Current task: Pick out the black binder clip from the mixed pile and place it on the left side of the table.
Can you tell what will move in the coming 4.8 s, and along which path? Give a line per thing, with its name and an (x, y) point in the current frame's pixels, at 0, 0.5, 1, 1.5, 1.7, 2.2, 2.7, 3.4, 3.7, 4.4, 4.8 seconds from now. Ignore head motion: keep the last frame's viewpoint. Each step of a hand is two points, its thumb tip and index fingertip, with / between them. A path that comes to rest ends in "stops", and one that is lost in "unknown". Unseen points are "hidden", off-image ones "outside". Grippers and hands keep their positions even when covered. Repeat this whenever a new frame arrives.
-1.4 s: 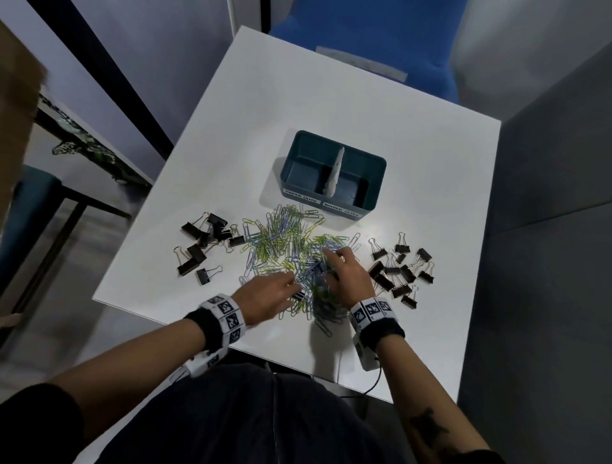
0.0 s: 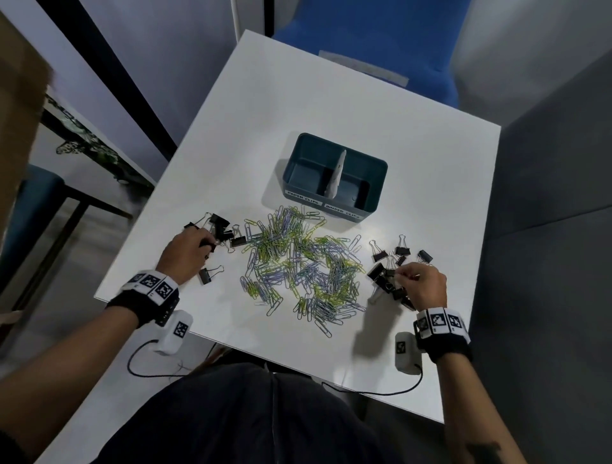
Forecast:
pile of colorful paper clips: (304, 268) (304, 268) (304, 268) (303, 258) (306, 259) (312, 263) (308, 267) (301, 276) (307, 274) (304, 268) (292, 264)
left hand: (206, 248)/(214, 246) (215, 255)/(221, 238) (225, 264)/(225, 247) (289, 277)/(279, 245) (285, 267)/(277, 237) (314, 241)/(306, 215) (313, 245)/(310, 221) (307, 243)/(311, 218) (314, 253)/(320, 230) (312, 279)/(313, 251) (286, 283)/(268, 253)
right hand: (397, 278)/(396, 272) (391, 276)/(390, 271) (357, 284)/(361, 268) (315, 283)/(336, 258) (332, 282)/(352, 261) (329, 255)/(355, 237) (327, 263)/(336, 245) (309, 245)/(312, 231) (328, 266)/(328, 252) (317, 280)/(332, 263) (305, 263)/(324, 245)

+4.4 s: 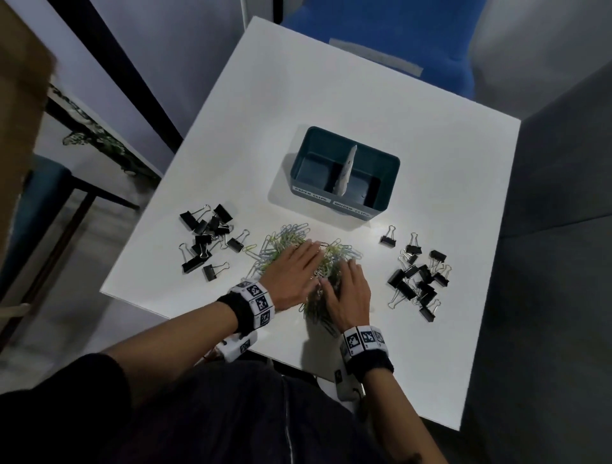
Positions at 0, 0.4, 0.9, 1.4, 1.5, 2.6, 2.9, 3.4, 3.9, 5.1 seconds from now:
pile of colorful paper clips: (311, 268) (299, 263) (302, 274) (297, 278) (297, 276) (313, 275) (314, 273) (317, 279) (315, 280) (312, 283)
left hand: (319, 279)/(320, 249) (292, 282)/(274, 251) (283, 300)/(274, 263) (264, 301)/(257, 260) (261, 305)/(251, 257) (273, 323)/(262, 315) (296, 318)/(292, 314) (327, 253)/(321, 222) (305, 279)/(299, 237) (277, 308)/(280, 262)
right hand: (323, 279)/(339, 262) (312, 262)/(332, 243) (280, 251)/(295, 220) (287, 287)/(291, 254) (309, 295)/(324, 258) (330, 328)/(355, 312) (320, 317)/(332, 308) (319, 321)/(357, 286) (329, 292)/(353, 263) (320, 325)/(343, 278)

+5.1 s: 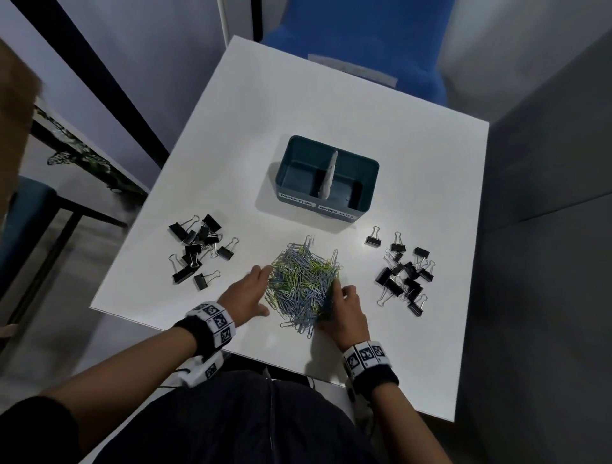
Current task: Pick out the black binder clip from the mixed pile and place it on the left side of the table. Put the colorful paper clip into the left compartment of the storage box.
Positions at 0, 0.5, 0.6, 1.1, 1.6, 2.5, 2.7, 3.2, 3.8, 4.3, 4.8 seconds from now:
pile of colorful paper clips: (302, 285) (306, 279) (305, 280) (306, 284) (306, 284) (311, 290) (308, 295) (308, 294) (303, 290) (303, 290) (310, 295)
bunch of paper clips: hidden hidden hidden hidden hidden hidden hidden (302, 265) (316, 157) hidden hidden
bunch of paper clips: hidden hidden hidden hidden hidden hidden hidden (333, 275) (348, 242) hidden hidden
left hand: (270, 312)/(270, 267) (291, 294)/(290, 253) (294, 294)/(298, 256) (289, 273)/(290, 271) (311, 183)/(311, 175) (312, 278)/(312, 242) (303, 286)/(314, 259) (301, 264)/(302, 266) (312, 157)/(312, 149) (283, 241)/(287, 235) (314, 281)/(322, 249)
right hand: (313, 327)/(332, 279) (314, 292)/(333, 257) (310, 292)/(322, 253) (334, 282)/(324, 276) (339, 248)/(332, 245) (320, 285)/(337, 247) (314, 294)/(318, 258) (334, 283)/(329, 276) (344, 243)/(340, 235) (317, 167)/(312, 155) (325, 295)/(339, 260)

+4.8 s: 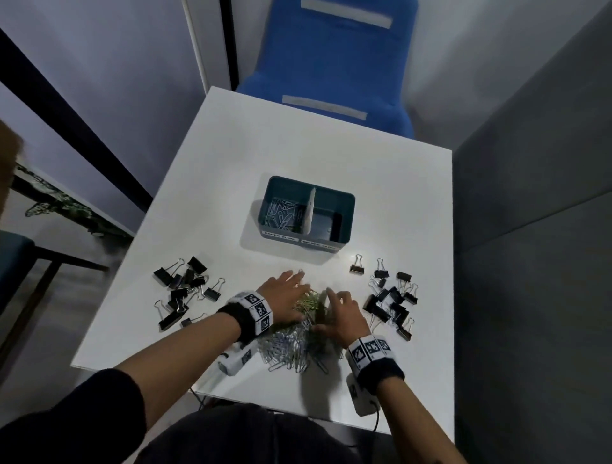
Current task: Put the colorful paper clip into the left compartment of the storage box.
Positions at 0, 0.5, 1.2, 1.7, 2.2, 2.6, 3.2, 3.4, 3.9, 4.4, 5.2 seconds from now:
pile of colorful paper clips: (299, 331) (297, 335) (293, 328) (293, 328) (293, 328) (296, 328) (296, 326) (295, 326) (291, 326) (291, 326) (293, 320)
bunch of paper clips: hidden (297, 308) (284, 222) hidden hidden hidden hidden hidden hidden hidden hidden
bunch of paper clips: hidden (313, 309) (327, 306) (315, 234) hidden hidden hidden hidden hidden hidden hidden
bunch of paper clips: hidden hidden hidden hidden hidden hidden hidden (285, 301) (290, 206) hidden hidden
bunch of paper clips: hidden hidden hidden hidden hidden hidden hidden (311, 312) (319, 293) (294, 194) hidden
left hand: (302, 315)/(308, 281) (288, 315)/(294, 302) (288, 228)/(291, 222) (261, 262)/(265, 255) (268, 332)/(261, 294) (263, 356)/(272, 298) (281, 316)/(282, 310) (284, 307)/(285, 308) (292, 211)/(293, 200) (262, 288)/(265, 284) (275, 348)/(282, 288)
right hand: (315, 329)/(326, 291) (313, 323)/(312, 304) (330, 308)/(323, 304) (329, 230)/(319, 226) (304, 237)/(297, 226) (336, 348)/(335, 312) (309, 322)/(308, 306) (315, 317)/(311, 311) (324, 296)/(318, 290) (304, 201)/(295, 185) (301, 345)/(311, 301)

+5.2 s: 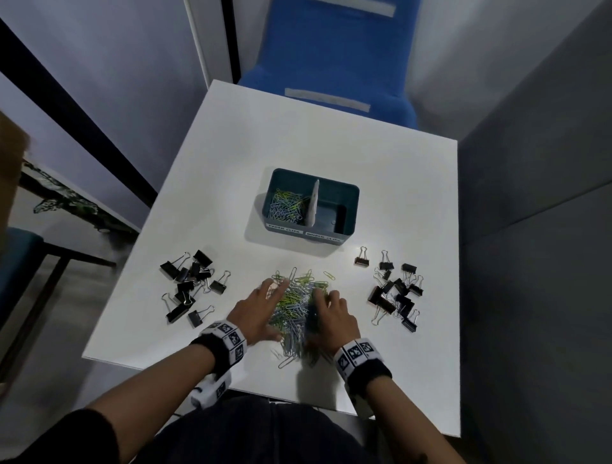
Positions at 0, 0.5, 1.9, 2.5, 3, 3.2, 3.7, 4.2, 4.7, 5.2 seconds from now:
bunch of paper clips: hidden hidden hidden hidden hidden hidden hidden hidden (288, 289) (296, 190)
bunch of paper clips: hidden hidden hidden hidden hidden hidden hidden hidden (327, 306) (330, 262)
left hand: (280, 339)/(287, 280) (283, 303)/(285, 294) (275, 309)/(268, 276) (303, 329)/(304, 289) (280, 369)/(267, 358) (289, 368)/(279, 355) (279, 356)/(265, 294) (280, 321)/(287, 298) (284, 294)/(287, 295) (298, 198)/(300, 186)
right hand: (306, 337)/(316, 293) (323, 312)/(318, 306) (301, 199)/(300, 188) (305, 316)/(316, 279) (331, 362)/(346, 359) (313, 361)/(328, 354) (313, 352)/(336, 298) (317, 315)/(311, 296) (333, 308)/(326, 306) (329, 263)/(325, 258)

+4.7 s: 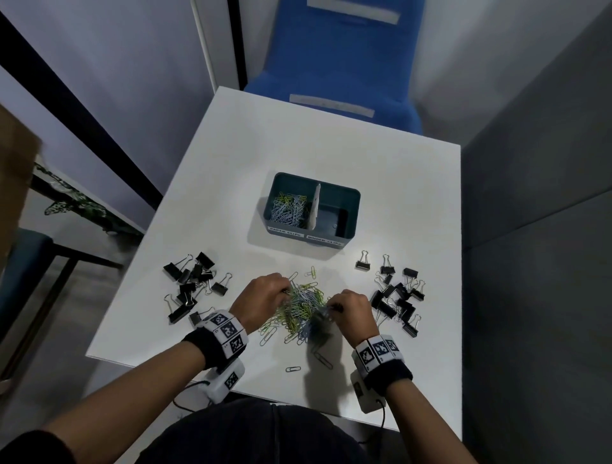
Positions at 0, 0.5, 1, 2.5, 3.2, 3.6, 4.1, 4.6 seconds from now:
bunch of paper clips: (288, 292) (297, 193) hidden hidden hidden hidden hidden hidden
bunch of paper clips: (327, 309) (330, 264) (294, 207) hidden hidden hidden hidden hidden
bunch of paper clips: hidden hidden hidden hidden hidden (283, 308) (290, 241) hidden
bunch of paper clips: hidden hidden hidden hidden hidden (323, 311) (329, 302) (303, 207)
left hand: (284, 297)/(287, 298) (298, 201)/(301, 189) (277, 281)/(279, 265) (274, 338)/(269, 325) (278, 320)/(290, 298) (271, 309)/(275, 311) (285, 239)/(290, 239) (269, 238)/(277, 234)
right hand: (333, 311)/(326, 309) (328, 265)/(325, 261) (299, 207)/(295, 204) (313, 337)/(316, 330) (315, 323)/(311, 305) (326, 312)/(322, 310) (331, 308)/(332, 310) (302, 211)/(300, 209)

